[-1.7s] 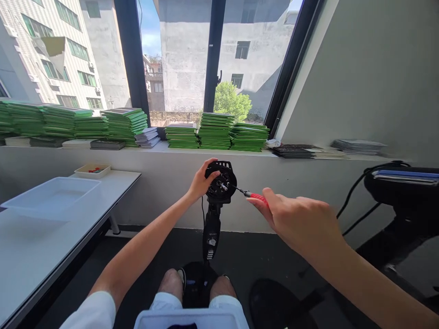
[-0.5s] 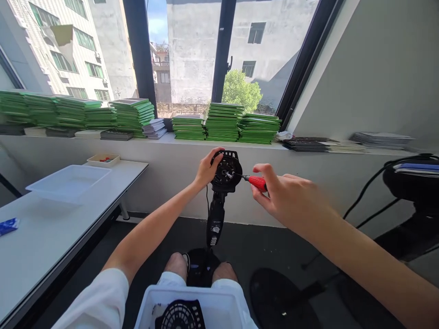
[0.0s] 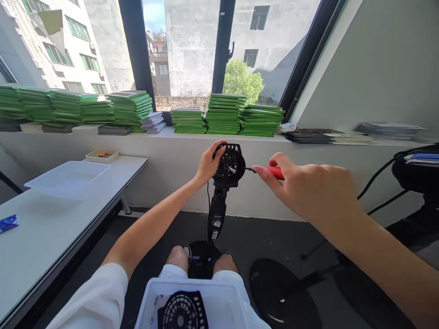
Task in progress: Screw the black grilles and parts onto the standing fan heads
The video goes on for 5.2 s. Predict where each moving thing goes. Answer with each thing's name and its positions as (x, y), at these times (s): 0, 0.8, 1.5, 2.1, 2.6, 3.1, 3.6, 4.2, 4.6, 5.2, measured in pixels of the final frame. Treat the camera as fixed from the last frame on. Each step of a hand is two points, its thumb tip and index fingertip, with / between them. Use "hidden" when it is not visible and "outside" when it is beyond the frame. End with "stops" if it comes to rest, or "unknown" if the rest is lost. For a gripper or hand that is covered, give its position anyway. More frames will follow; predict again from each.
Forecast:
red-handled screwdriver: (270, 172) (268, 171) (265, 167) (261, 172) (265, 171) stops
right hand: (257, 169)/(274, 169) (261, 167)/(276, 168) (261, 173)/(269, 160) (254, 172)/(263, 164) (260, 171)/(272, 165) (257, 174)/(270, 168) (258, 172)/(271, 167) (259, 172)/(272, 167) (262, 174)/(270, 166) (265, 166)/(278, 172)

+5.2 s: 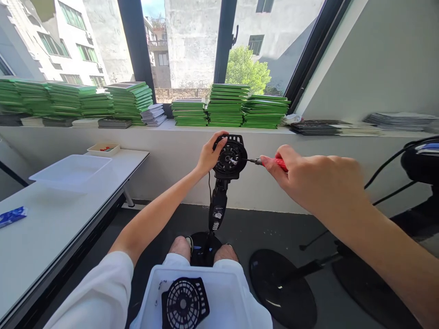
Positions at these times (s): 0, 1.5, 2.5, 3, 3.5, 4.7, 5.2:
red-handled screwdriver: (270, 163) hidden (232, 296) (247, 293) (214, 317) (220, 327) (219, 323)
black round plastic grille: (185, 303) (185, 303) (183, 291) (196, 314) (204, 315) stops
left hand: (225, 138)/(229, 135) (185, 249)/(192, 241) (163, 312)/(171, 305) outside (157, 321)/(162, 317) (157, 318)/(159, 319) (163, 315)/(164, 314)

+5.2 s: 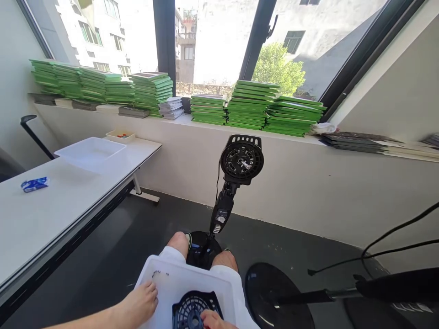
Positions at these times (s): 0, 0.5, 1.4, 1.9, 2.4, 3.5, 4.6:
red-handled screwdriver: outside (206, 326) outside hidden hidden hidden (267, 154)
small metal screw: hidden hidden (186, 284) (221, 268) (231, 254) hidden hidden
left hand: (152, 303)/(154, 302) (142, 290)/(150, 293) (185, 273)/(182, 270) unknown

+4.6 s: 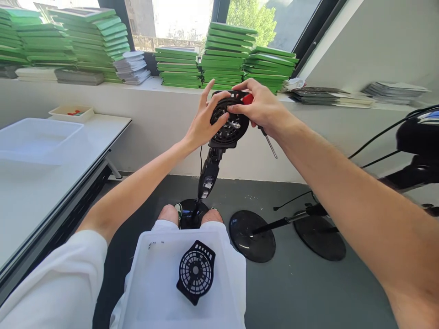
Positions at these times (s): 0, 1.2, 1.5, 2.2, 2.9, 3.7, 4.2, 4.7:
red-handled screwdriver: (252, 110) (284, 79) (272, 87) (269, 92) (266, 94) (261, 87) (258, 80) (254, 85)
left hand: (231, 112)/(230, 97) (228, 107)/(228, 109) (228, 108)/(228, 108) (228, 108)/(229, 108) (229, 108)/(230, 107) stops
right hand: (225, 110)/(229, 92) (293, 57)/(301, 40) (263, 83)/(271, 81) (257, 94)/(264, 99) (260, 96)/(260, 102) (247, 95)/(263, 78) (248, 87)/(262, 67) (246, 89)/(258, 71)

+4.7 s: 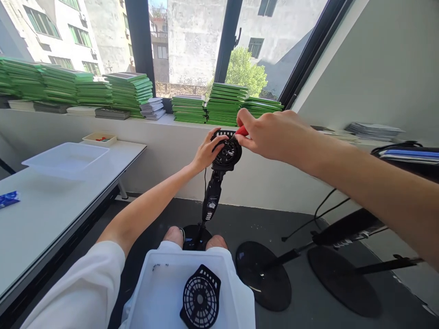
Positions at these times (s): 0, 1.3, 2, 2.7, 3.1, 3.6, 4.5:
right hand: (236, 135)/(243, 123) (229, 137)/(237, 121) (233, 139)/(234, 123) (240, 141)/(241, 131) (238, 138)/(242, 127) (237, 131)/(249, 125) (241, 135)/(245, 128)

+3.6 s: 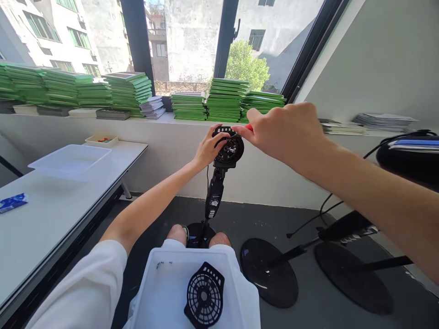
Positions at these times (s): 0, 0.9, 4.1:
left hand: (224, 138)/(228, 137) (223, 141)/(227, 139) (223, 134)/(228, 127)

